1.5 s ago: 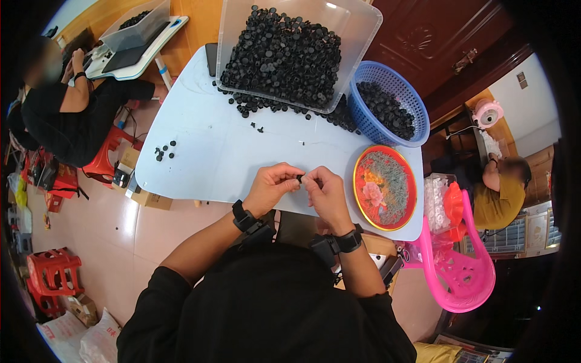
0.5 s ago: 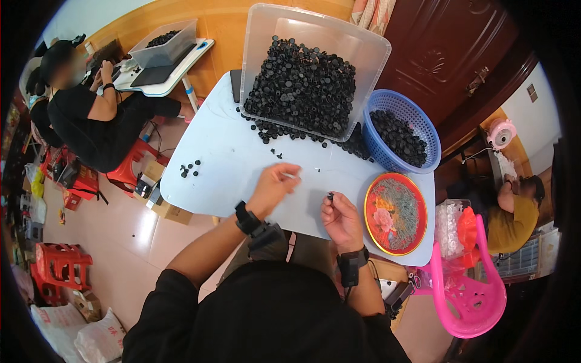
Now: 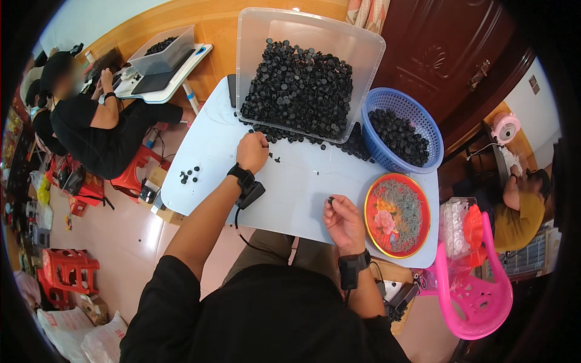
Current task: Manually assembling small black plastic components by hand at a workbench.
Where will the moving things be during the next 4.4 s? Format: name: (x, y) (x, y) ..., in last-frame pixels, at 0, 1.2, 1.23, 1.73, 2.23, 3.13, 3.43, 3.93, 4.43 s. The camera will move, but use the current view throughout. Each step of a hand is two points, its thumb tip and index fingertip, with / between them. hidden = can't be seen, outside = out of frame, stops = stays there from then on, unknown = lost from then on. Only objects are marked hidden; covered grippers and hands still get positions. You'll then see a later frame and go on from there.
small black plastic cap: (330, 200) (322, 203) (323, 204) (322, 208) (316, 211) stops
left hand: (265, 149)/(262, 142) (310, 206)/(315, 192) (310, 206)/(314, 192) (302, 211)/(310, 200) (303, 214)/(311, 202) (306, 218)/(315, 206) (307, 218)/(317, 206) (309, 217)/(319, 205) (305, 215)/(312, 206)
right hand: (336, 203)/(334, 198) (328, 208)/(323, 199) (328, 209)/(323, 199) (322, 216)/(325, 204) (317, 218)/(319, 206) (322, 218)/(322, 210) (324, 216)/(325, 213) stops

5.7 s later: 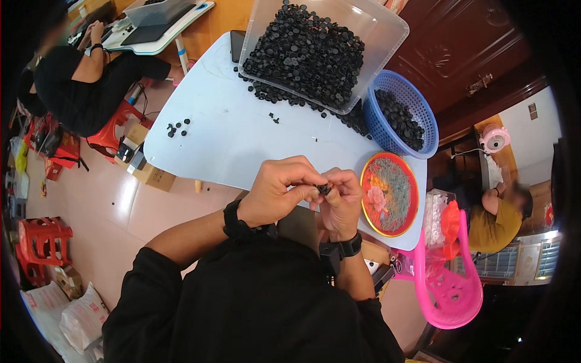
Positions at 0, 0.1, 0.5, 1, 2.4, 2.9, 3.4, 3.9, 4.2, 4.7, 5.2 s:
small black plastic cap: (325, 190) (326, 190) (324, 190) (317, 186) (312, 165) (312, 167) (313, 168) (359, 146) hidden hidden hidden
small black plastic cap: (322, 189) (323, 189) (320, 189) (314, 185) (309, 163) (311, 166) (311, 167) (358, 145) hidden hidden hidden
left hand: (314, 190)/(323, 185) (314, 191)/(324, 185) (314, 191)/(322, 185) (307, 187)/(315, 181) (299, 160)/(311, 162) (301, 162)/(311, 165) (301, 162)/(308, 168) (304, 156)/(313, 162) (277, 148)/(285, 151) (270, 149)/(281, 145) (270, 149)/(282, 139)
right hand: (331, 192)/(329, 178) (332, 192)/(329, 179) (332, 192)/(328, 178) (324, 189)/(322, 177) (315, 180)/(318, 159) (310, 175)/(318, 161) (311, 171)/(318, 162) (354, 150)/(361, 143) (414, 134)/(419, 132) (318, 123)/(319, 107) (302, 108)/(310, 78)

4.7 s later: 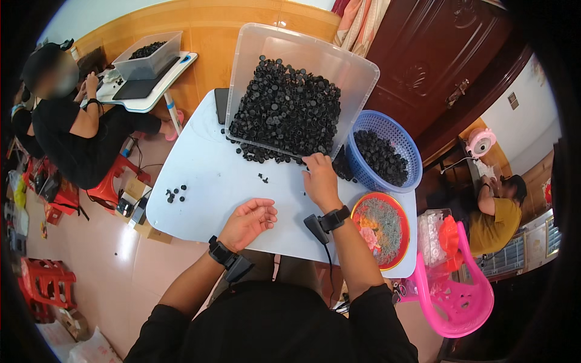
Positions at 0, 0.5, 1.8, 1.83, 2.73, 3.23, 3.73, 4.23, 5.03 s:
small black plastic cap: hidden hidden (318, 207) (318, 207) (318, 207) (312, 204) (309, 225) (297, 218) (299, 224)
left hand: (262, 209)/(272, 204) (262, 208)/(272, 197) (263, 204)/(269, 194) (263, 204)/(269, 194) (262, 205)/(269, 194) (272, 209)/(278, 201) (305, 224)/(307, 222) (295, 219)/(299, 216) (293, 227)/(301, 221)
right hand: (305, 175)/(304, 161) (288, 163)/(293, 133) (321, 184)/(321, 176) (321, 185)/(322, 176) (326, 197)/(326, 188) (314, 210)/(313, 203) (317, 232)/(318, 223) (376, 223)/(375, 221) (320, 230)/(319, 225)

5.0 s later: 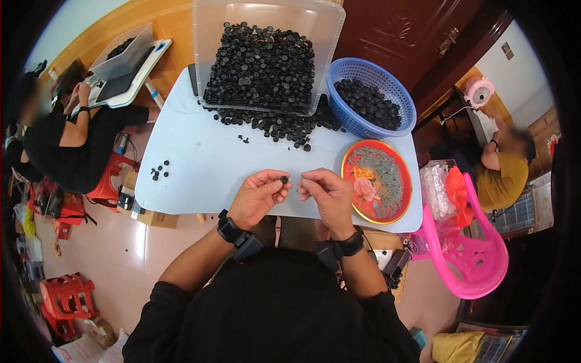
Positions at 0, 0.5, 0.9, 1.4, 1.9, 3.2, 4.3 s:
small black plastic cap: (284, 180) (283, 185) (281, 184) (296, 170) (303, 172) (296, 181) (313, 189)
tiny metal spring: (299, 186) (287, 182) (284, 182) hidden hidden hidden hidden
left hand: (278, 183)/(286, 176) (276, 188)/(283, 181) (276, 187)/(282, 182) (289, 176)/(294, 165) (299, 172)/(301, 156) (291, 169)/(295, 161) (302, 132)/(304, 123)
right hand: (306, 183)/(304, 178) (292, 181)/(292, 177) (292, 186)/(290, 182) (304, 169)/(294, 169) (310, 167)/(301, 170) (304, 181)/(298, 178) (320, 191)/(316, 185)

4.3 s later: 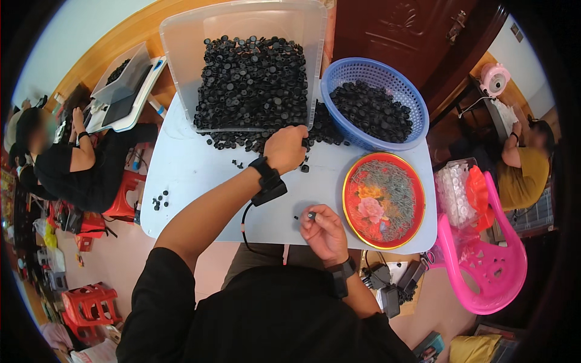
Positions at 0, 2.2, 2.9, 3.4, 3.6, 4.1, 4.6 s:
small black plastic cap: (311, 215) (279, 222) (278, 223) (282, 226) stops
small black plastic cap: (305, 142) (272, 220) (273, 221) (277, 225) stops
left hand: (301, 149)/(303, 139) (261, 215)/(277, 212) (267, 220)/(280, 213) (272, 229)/(283, 218) stops
right hand: (319, 217)/(314, 210) (282, 231)/(284, 222) (282, 232)/(283, 224) (285, 233)/(289, 227) (288, 235)/(290, 227) (287, 236)/(289, 226) (287, 239)/(286, 228)

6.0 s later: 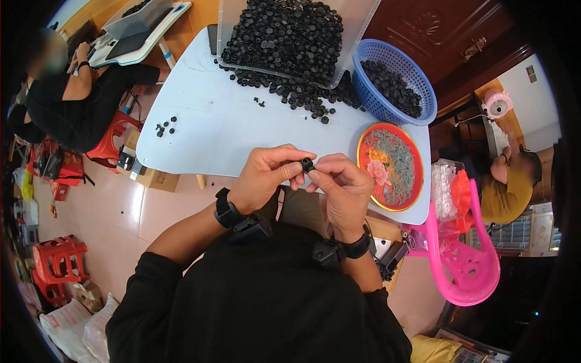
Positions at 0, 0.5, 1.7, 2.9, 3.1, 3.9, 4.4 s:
small black plastic cap: (309, 165) (309, 167) (303, 145) hidden hidden hidden hidden
small black plastic cap: (305, 163) (306, 167) (301, 144) hidden hidden hidden hidden
small black plastic cap: (325, 120) (325, 120) (325, 120) (325, 120) (325, 120) (291, 142) (303, 152)
left hand: (300, 167)/(313, 159) (301, 172)/(315, 161) (293, 146)/(305, 142) (279, 143)/(289, 143) (280, 144)/(290, 143) (285, 141)/(295, 142) (299, 150)/(306, 151)
right hand: (314, 173)/(317, 169) (313, 171)/(319, 165) (307, 158)/(310, 137) (371, 94)/(375, 89) (333, 120)/(331, 111) (295, 148)/(296, 143) (380, 173)/(380, 168)

